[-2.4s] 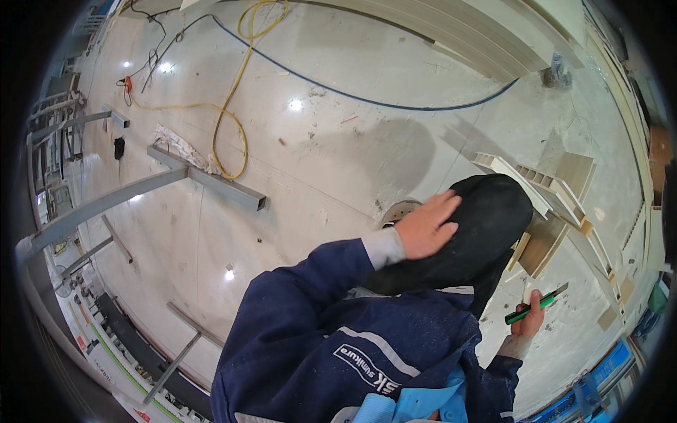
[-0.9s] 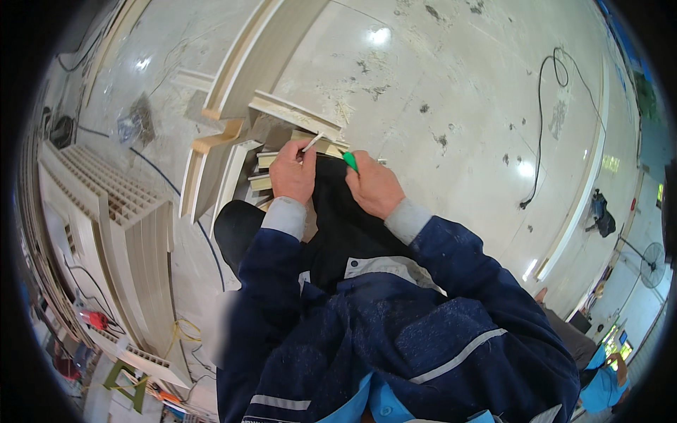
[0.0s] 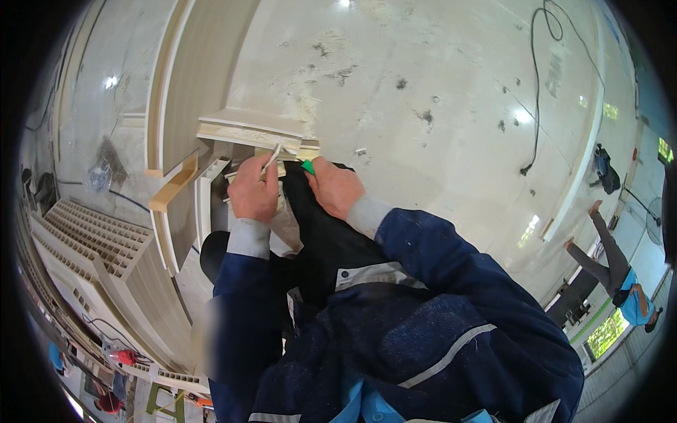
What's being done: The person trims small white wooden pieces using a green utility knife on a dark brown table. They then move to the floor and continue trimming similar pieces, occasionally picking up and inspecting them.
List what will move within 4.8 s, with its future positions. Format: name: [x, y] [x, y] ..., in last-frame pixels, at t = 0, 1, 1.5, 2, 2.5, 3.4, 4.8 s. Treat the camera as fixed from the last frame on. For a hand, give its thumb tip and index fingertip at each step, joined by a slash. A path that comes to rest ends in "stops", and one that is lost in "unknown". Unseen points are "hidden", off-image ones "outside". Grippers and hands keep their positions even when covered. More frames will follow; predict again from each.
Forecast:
green utility knife: [307, 165] [301, 160] [315, 161] [341, 147] [290, 263] [221, 222] [289, 203]
larger white piece with brown back: [272, 159] [269, 155] [281, 156] [311, 174] [335, 285] [367, 405] hidden
left hand: [272, 163]/[269, 156] [269, 158]/[263, 150] [269, 154]/[275, 146] [293, 173]/[301, 165] [286, 308]/[275, 284] [375, 402]/[360, 408] [277, 315]/[281, 311]
right hand: [310, 176]/[321, 171] [302, 170]/[315, 165] [311, 170]/[324, 161] [323, 156]/[332, 160] [277, 267]/[282, 257] [238, 231]/[231, 214] [292, 209]/[294, 201]

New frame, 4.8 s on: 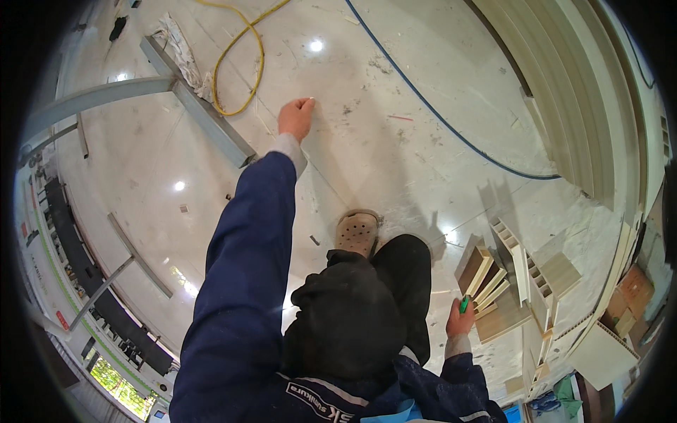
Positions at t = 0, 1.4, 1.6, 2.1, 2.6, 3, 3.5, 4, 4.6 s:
green utility knife: [463, 305] outside outside outside [460, 379] [455, 364] [461, 353] [444, 335] [429, 315]
larger white piece with brown back: hidden outside outside [431, 419] [445, 383] [454, 354] [462, 344] [431, 335] [432, 303]
short brown wood-grain block: [476, 271] [476, 271] [476, 271] [476, 271] [476, 271] [476, 271] [476, 271] [469, 267] [450, 320]
left hand: [316, 101]/[310, 102] outside outside [261, 383]/[264, 374] [272, 295]/[271, 290] [224, 257]/[228, 252] [401, 301]/[407, 278] [479, 246]/[466, 234] [439, 300]/[437, 290]
right hand: [457, 298]/[459, 304] outside outside outside [451, 372]/[455, 370] [453, 358]/[458, 353] [462, 347]/[460, 342] [436, 338]/[436, 332] [428, 311]/[425, 308]

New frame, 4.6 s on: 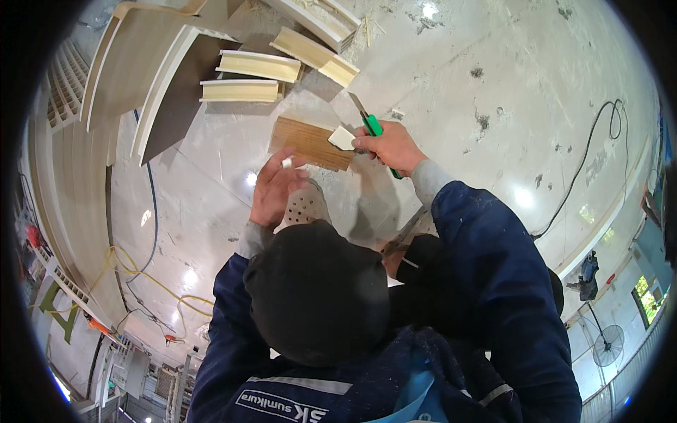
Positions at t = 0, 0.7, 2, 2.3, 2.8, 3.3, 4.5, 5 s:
green utility knife: [376, 131] [358, 147] [363, 138] [390, 118] [381, 129] [361, 135] [360, 140] [351, 137]
larger white piece with brown back: [342, 139] [333, 144] [334, 145] [338, 148] [339, 150] [336, 148] [338, 149] [332, 149]
tiny white piece: [287, 162] [329, 150] [325, 148] [327, 147] [328, 146] [327, 147] hidden hidden
left hand: [289, 165]/[296, 153] [322, 158]/[323, 148] [326, 158]/[324, 132] [326, 153]/[328, 134] [329, 150]/[327, 136] [329, 152]/[325, 141] [327, 148]/[325, 141] [324, 151]/[322, 147]
right hand: [355, 144]/[361, 143] [337, 154]/[340, 159] [354, 145]/[359, 135] [382, 131]/[385, 120] [371, 138]/[377, 143] [346, 148]/[356, 152] [346, 154]/[354, 156] [342, 151]/[353, 156]

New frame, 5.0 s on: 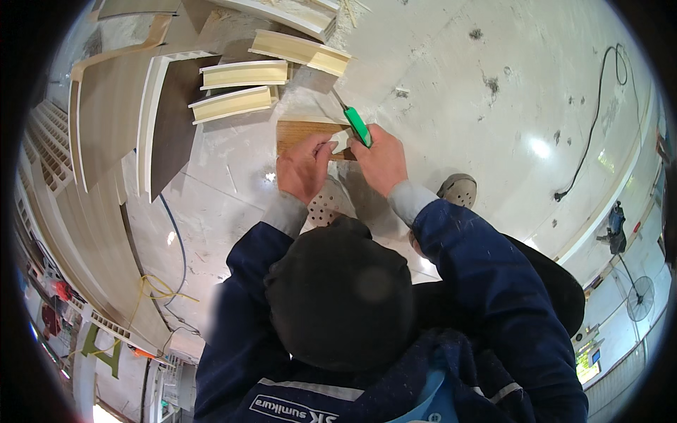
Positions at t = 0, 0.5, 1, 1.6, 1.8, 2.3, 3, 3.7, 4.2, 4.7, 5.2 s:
green utility knife: [358, 125] [365, 172] [342, 185] hidden hidden hidden hidden hidden hidden hidden [403, 173]
left hand: [332, 145]/[329, 140] [335, 140]/[328, 137] [337, 139]/[329, 136] [337, 140]/[330, 137] [335, 142]/[330, 138] [335, 143]/[327, 140] [336, 142]/[328, 140] [337, 141]/[328, 139] [337, 143]/[330, 141] [337, 143]/[329, 141] [308, 143]/[302, 130]
right hand: [351, 140]/[364, 143] [371, 165]/[379, 152] [359, 184]/[363, 145] [358, 185]/[353, 144] [357, 188]/[353, 145] [355, 192]/[350, 149] [354, 194]/[352, 151] [356, 201]/[361, 155] [352, 192]/[354, 148] [357, 204]/[357, 161] [387, 155]/[401, 125]

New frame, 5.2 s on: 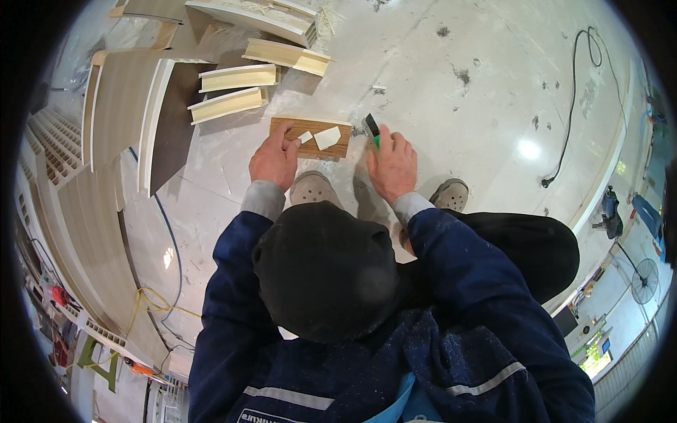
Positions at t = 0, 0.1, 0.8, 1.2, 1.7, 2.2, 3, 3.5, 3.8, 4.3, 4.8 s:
green utility knife: [376, 137] [412, 203] [412, 203] [412, 203] [412, 203] [412, 203] [412, 203] [412, 203] [412, 203] [385, 152] [359, 150]
larger white piece with brown back: [327, 137] [327, 137] [339, 137] [332, 124] [321, 136] [300, 129] [271, 120] [301, 94] [312, 105] [322, 118] [330, 138]
left hand: [296, 142]/[290, 132] [301, 144]/[293, 129] [325, 122]/[326, 136] [316, 100]/[329, 135] [289, 81]/[321, 145] [292, 136]/[285, 110] [264, 130]/[260, 136] [281, 94]/[296, 101] [290, 104]/[298, 96] [318, 127]/[315, 120] [329, 146]/[325, 140]
right hand: [370, 150]/[381, 121] [349, 152]/[351, 123] [351, 104]/[357, 133] [336, 100]/[349, 130] [333, 113]/[328, 161] [314, 104]/[312, 155] [287, 138]/[309, 136] [325, 101]/[333, 98] [329, 111]/[304, 90] [374, 138]/[396, 128] [360, 162]/[369, 160]

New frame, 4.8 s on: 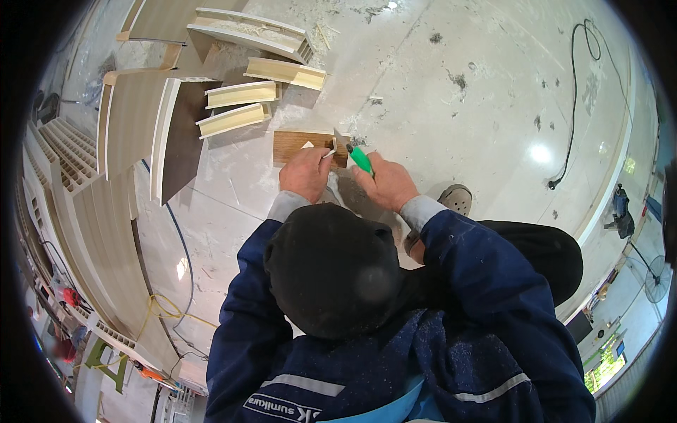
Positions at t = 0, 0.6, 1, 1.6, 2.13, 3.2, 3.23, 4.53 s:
green utility knife: [360, 160] [357, 167] [356, 169] [380, 140] [389, 143] [389, 143] [389, 143] [385, 134]
larger white piece with brown back: [332, 149] [335, 149] [336, 150] [321, 158] [333, 154] [329, 150] [329, 150] [329, 144]
tiny white piece: [308, 145] [308, 145] [308, 145] [308, 145] [308, 146] [322, 149] stops
left hand: [330, 157]/[327, 151] [330, 162]/[327, 156] [332, 161]/[329, 155] [311, 164]/[311, 155] [306, 152]/[300, 139] [328, 157]/[318, 148] [328, 158]/[317, 147] [324, 156]/[318, 142]
right hand: [361, 171]/[371, 169] [357, 176]/[368, 173] [357, 178]/[369, 175] [375, 150]/[389, 138] [340, 155]/[342, 168] [336, 159]/[335, 146] [336, 158]/[335, 146] [384, 146]/[397, 134]

